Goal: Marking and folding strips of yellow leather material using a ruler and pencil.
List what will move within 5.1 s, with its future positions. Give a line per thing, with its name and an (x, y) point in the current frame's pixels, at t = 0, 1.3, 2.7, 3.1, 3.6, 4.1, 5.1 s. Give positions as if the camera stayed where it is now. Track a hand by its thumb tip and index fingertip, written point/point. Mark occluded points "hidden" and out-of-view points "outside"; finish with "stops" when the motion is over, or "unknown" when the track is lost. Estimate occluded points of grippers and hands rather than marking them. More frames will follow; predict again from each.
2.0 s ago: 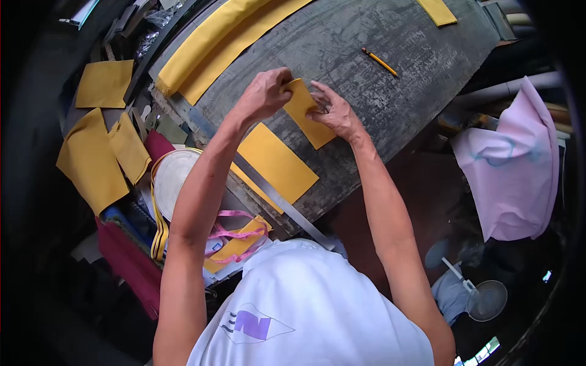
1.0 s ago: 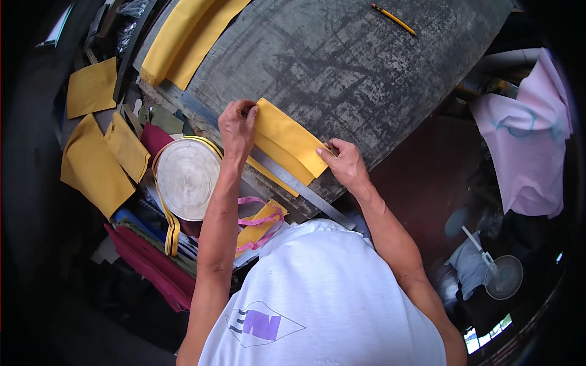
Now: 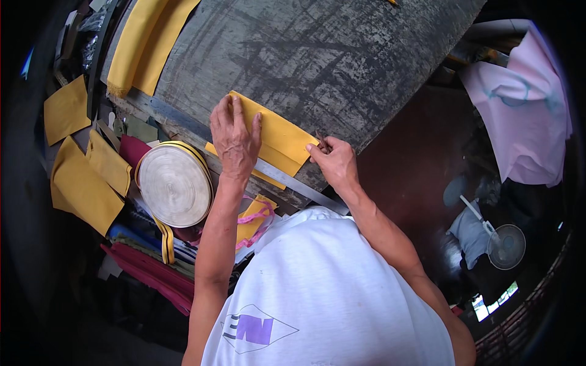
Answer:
yellow leather strip: (277, 128) (275, 129) (273, 127) (277, 128) (274, 124) (266, 135) (266, 135)
long steel ruler: (259, 166) (259, 166) (259, 166) (259, 166) (259, 166) (245, 157) (256, 144)
wooden-handled cutting knife: (322, 143) (309, 149) (319, 138) (322, 134) (309, 153) (337, 192) (342, 181)
left hand: (257, 115)/(240, 96) (267, 122)/(245, 98) (273, 122)/(243, 97) (275, 125)/(242, 94) (276, 115)/(244, 87) (247, 152)/(230, 141) (262, 140)/(235, 125)
right hand: (311, 147)/(318, 155) (313, 155)/(315, 140) (311, 141)/(321, 136) (312, 140)/(321, 132) (322, 155)/(308, 140) (330, 198)/(331, 180) (339, 187)/(339, 170)

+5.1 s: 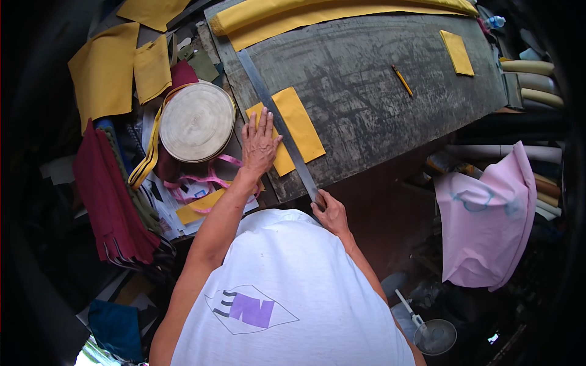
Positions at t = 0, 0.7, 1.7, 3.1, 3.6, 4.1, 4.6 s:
wooden-handled cutting knife: (320, 200) (318, 200) (327, 191) (289, 101) (321, 176) (294, 106) (291, 105)
left hand: (280, 136)/(271, 113) (294, 162)/(269, 113) (295, 163)/(269, 114) (300, 161)/(278, 113) (303, 161)/(277, 111) (299, 154)/(277, 108) (296, 154)/(275, 105)
right hand: (315, 205)/(321, 191) (315, 204)/(320, 191) (325, 191)/(328, 185) (281, 100)/(279, 95) (315, 171)/(313, 163) (287, 104)/(286, 98) (283, 102)/(282, 98)

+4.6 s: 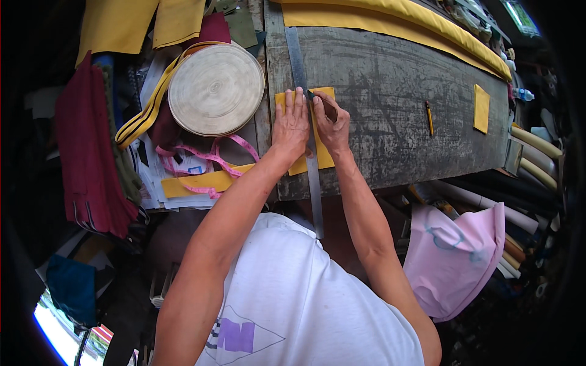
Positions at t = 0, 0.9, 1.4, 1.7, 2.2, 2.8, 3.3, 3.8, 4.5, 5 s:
yellow leather strip: (321, 140) (321, 140) (321, 140) (321, 140) (321, 140) (321, 140) (321, 140) (335, 138) (394, 125) (399, 128)
long steel ruler: (309, 133) (309, 133) (309, 133) (309, 133) (309, 133) (307, 126) (370, 135) (413, 120) stops
wooden-handled cutting knife: (324, 105) (333, 196) (330, 102) (327, 101) (325, 108) (321, 208) (385, 218) (434, 166) (438, 170) (438, 170)
right hand: (318, 100)/(317, 94) (324, 186)/(324, 180) (320, 95)/(318, 90) (319, 95)/(318, 92) (317, 103)/(317, 102) (318, 205)/(334, 190) (385, 215)/(386, 212) (428, 163)/(439, 155) (392, 147)/(393, 137) (390, 145)/(397, 136)

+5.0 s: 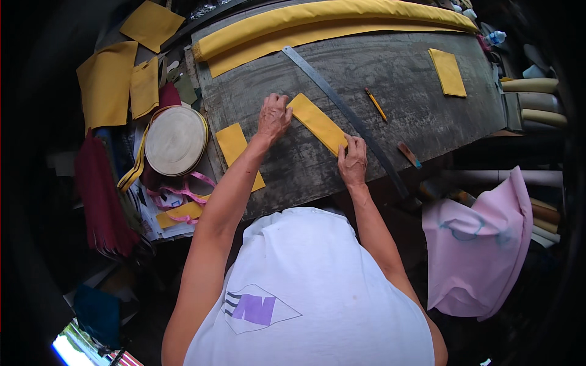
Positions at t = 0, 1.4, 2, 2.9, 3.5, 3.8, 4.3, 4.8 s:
yellow leather strip: (319, 124) (315, 128) (244, 157) (245, 158) (247, 162) (248, 165) (249, 158) (249, 163)
left hand: (292, 108)/(287, 100) (288, 115)/(287, 109) (237, 127)/(236, 124) (237, 128)/(237, 124) (245, 139)/(241, 127) (255, 153)/(244, 130) (263, 154)/(250, 128) (260, 154)/(246, 127)
right hand: (343, 147)/(347, 136) (327, 142)/(326, 136) (260, 180)/(259, 184) (261, 186)/(260, 191) (264, 185)/(263, 192) (266, 191)/(275, 188) (260, 200)/(250, 185) (281, 204)/(273, 189)

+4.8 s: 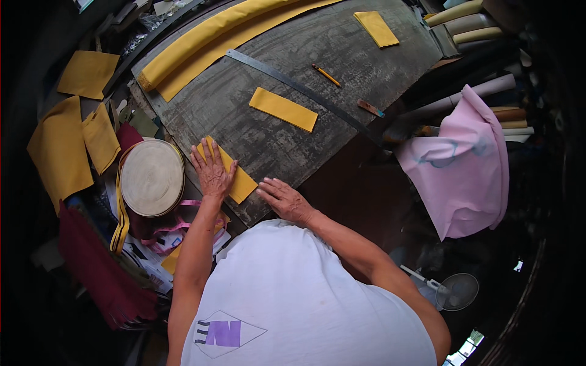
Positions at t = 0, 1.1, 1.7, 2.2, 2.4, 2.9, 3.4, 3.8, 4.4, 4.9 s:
long steel ruler: (308, 91) (297, 90) (285, 115) (234, 190) (230, 194) (229, 194) (230, 194) (229, 193) (230, 193) (230, 188)
wooden-handled cutting knife: (371, 109) (360, 122) (350, 172) (301, 246) (297, 247) (297, 245) (297, 246) (296, 245) (296, 244) (271, 187)
left hand: (235, 161)/(214, 140) (241, 148)/(210, 142) (204, 179)/(194, 164) (213, 175)/(196, 159) (213, 175)/(196, 159) (213, 175)/(197, 159) (213, 175)/(199, 159) (215, 175)/(199, 158) (235, 196)/(198, 158) (238, 193)/(203, 160)
right hand: (276, 199)/(264, 188) (355, 130)/(360, 122) (345, 171)/(347, 168) (296, 246)/(300, 241) (294, 248)/(296, 242) (293, 247)/(295, 241) (291, 247)/(294, 241) (291, 246)/(295, 241) (292, 245)/(294, 240) (276, 177)/(270, 178)

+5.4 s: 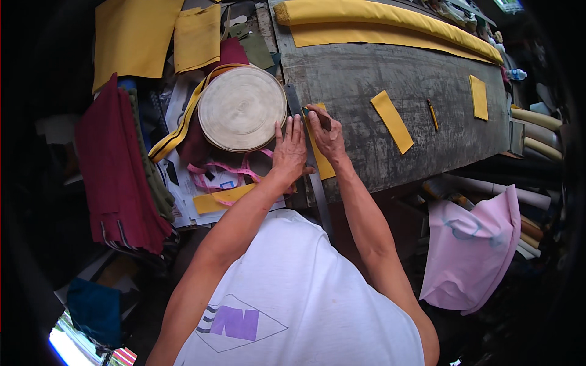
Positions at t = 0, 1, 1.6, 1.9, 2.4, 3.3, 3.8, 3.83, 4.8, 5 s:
wooden-handled cutting knife: (320, 119) (330, 188) (323, 118) (320, 118) (316, 124) (322, 120) (317, 122) stops
right hand: (311, 114)/(309, 108) (325, 183)/(325, 175) (316, 115)/(314, 108) (312, 114)/(310, 109) (311, 121)/(310, 114) (313, 114)/(311, 108) (310, 118)/(309, 110) stops

